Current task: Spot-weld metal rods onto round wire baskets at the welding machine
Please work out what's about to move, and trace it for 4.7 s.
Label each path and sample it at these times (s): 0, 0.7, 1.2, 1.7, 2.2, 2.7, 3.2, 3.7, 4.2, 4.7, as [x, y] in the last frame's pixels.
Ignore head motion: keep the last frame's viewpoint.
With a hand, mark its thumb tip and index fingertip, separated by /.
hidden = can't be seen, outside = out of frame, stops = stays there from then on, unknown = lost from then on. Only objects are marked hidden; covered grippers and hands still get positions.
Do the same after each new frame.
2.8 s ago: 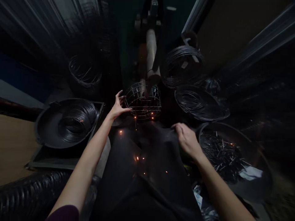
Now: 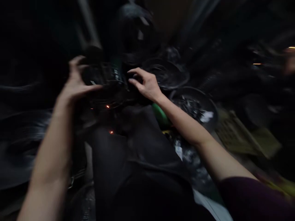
round wire basket: [104, 83] [107, 91] [109, 97] [119, 106] [113, 104] [112, 98] [110, 98] [107, 91] [105, 89] [107, 107]
short metal rod: hidden hidden hidden [134, 117] [113, 108] [112, 101] [117, 99] hidden hidden hidden
right hand: [135, 79]/[134, 75] [184, 110]/[184, 110] [181, 104]/[182, 108] [136, 120]/[135, 117] [118, 111]/[113, 109] [116, 103]/[112, 102] [117, 96]/[118, 95] [114, 84]/[114, 83] [145, 126]/[146, 130] [113, 115]/[116, 114]

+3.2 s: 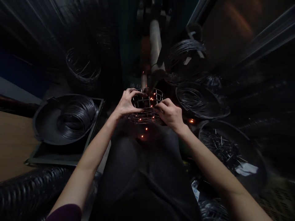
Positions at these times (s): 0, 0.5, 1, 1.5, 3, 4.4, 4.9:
round wire basket: [147, 106] [146, 99] [144, 96] [144, 112] [147, 108] [146, 96] [142, 94]
left hand: [143, 109]/[142, 93] [143, 99]/[141, 84] [132, 105]/[121, 88] [138, 120]/[138, 103] [144, 111]/[143, 96] [141, 98]/[138, 78] [133, 108]/[124, 83]
right hand: [154, 106]/[155, 105] [155, 94]/[154, 94] [169, 143]/[168, 148] [149, 121]/[149, 121] [153, 110]/[147, 105] [169, 100]/[168, 98] [198, 143]/[201, 144]

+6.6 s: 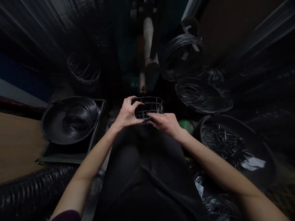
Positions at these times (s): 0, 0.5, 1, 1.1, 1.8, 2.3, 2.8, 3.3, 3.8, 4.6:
round wire basket: [148, 110] [147, 104] [146, 105] [145, 104] [143, 96] [138, 96] [143, 110] [145, 105] [144, 106] [140, 96]
short metal rod: [147, 118] [145, 107] [145, 103] [146, 100] hidden hidden hidden hidden hidden hidden
short metal rod: hidden hidden hidden hidden hidden hidden [143, 111] [144, 106] [144, 102] hidden
left hand: [143, 120]/[142, 105] [142, 111]/[142, 97] [142, 108]/[140, 94] [142, 107]/[139, 93] [141, 94]/[139, 76] [130, 104]/[119, 89] [138, 118]/[139, 103] [139, 112]/[140, 97] [140, 110]/[140, 94] [140, 96]/[137, 81]
right hand: [149, 120]/[146, 114] [149, 110]/[145, 109] [147, 106]/[145, 102] [149, 104]/[146, 101] [151, 89]/[152, 89] [165, 138]/[164, 140] [145, 112]/[144, 112] [149, 110]/[144, 106] [148, 106]/[144, 102] [149, 93]/[150, 92]

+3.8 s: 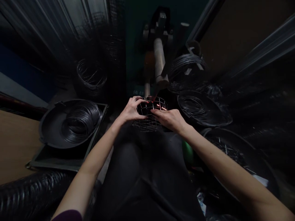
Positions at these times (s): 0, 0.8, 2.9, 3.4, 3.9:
round wire basket: [150, 114] [147, 104] [76, 211] [75, 207] hidden
left hand: [146, 117]/[146, 103] [146, 104]/[144, 90] [49, 220]/[53, 218] outside/[83, 218] [105, 163]/[106, 159]
right hand: [154, 115]/[150, 110] [156, 102]/[157, 100] unknown

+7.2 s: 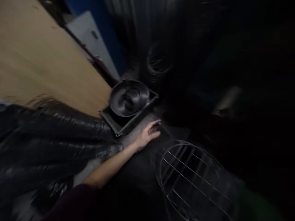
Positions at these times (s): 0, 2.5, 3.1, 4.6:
round wire grid base: [196, 183] [196, 183] [188, 173] [185, 170]
thin wire ring: hidden [119, 110] [185, 170] hidden
left hand: [159, 131]/[158, 120] [106, 114]/[106, 115] [177, 136]/[177, 136] [176, 140]/[182, 138]

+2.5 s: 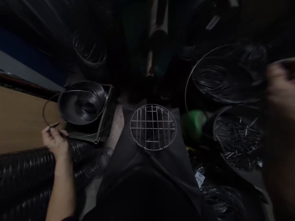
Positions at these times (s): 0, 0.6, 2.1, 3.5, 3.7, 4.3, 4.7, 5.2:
thin wire ring: [71, 115] [152, 127] hidden hidden hidden hidden hidden hidden
left hand: [56, 126]/[58, 128] [135, 108]/[138, 109] [139, 112]/[142, 108] [139, 112]/[141, 106] [140, 112]/[142, 104] [140, 113]/[144, 108] stops

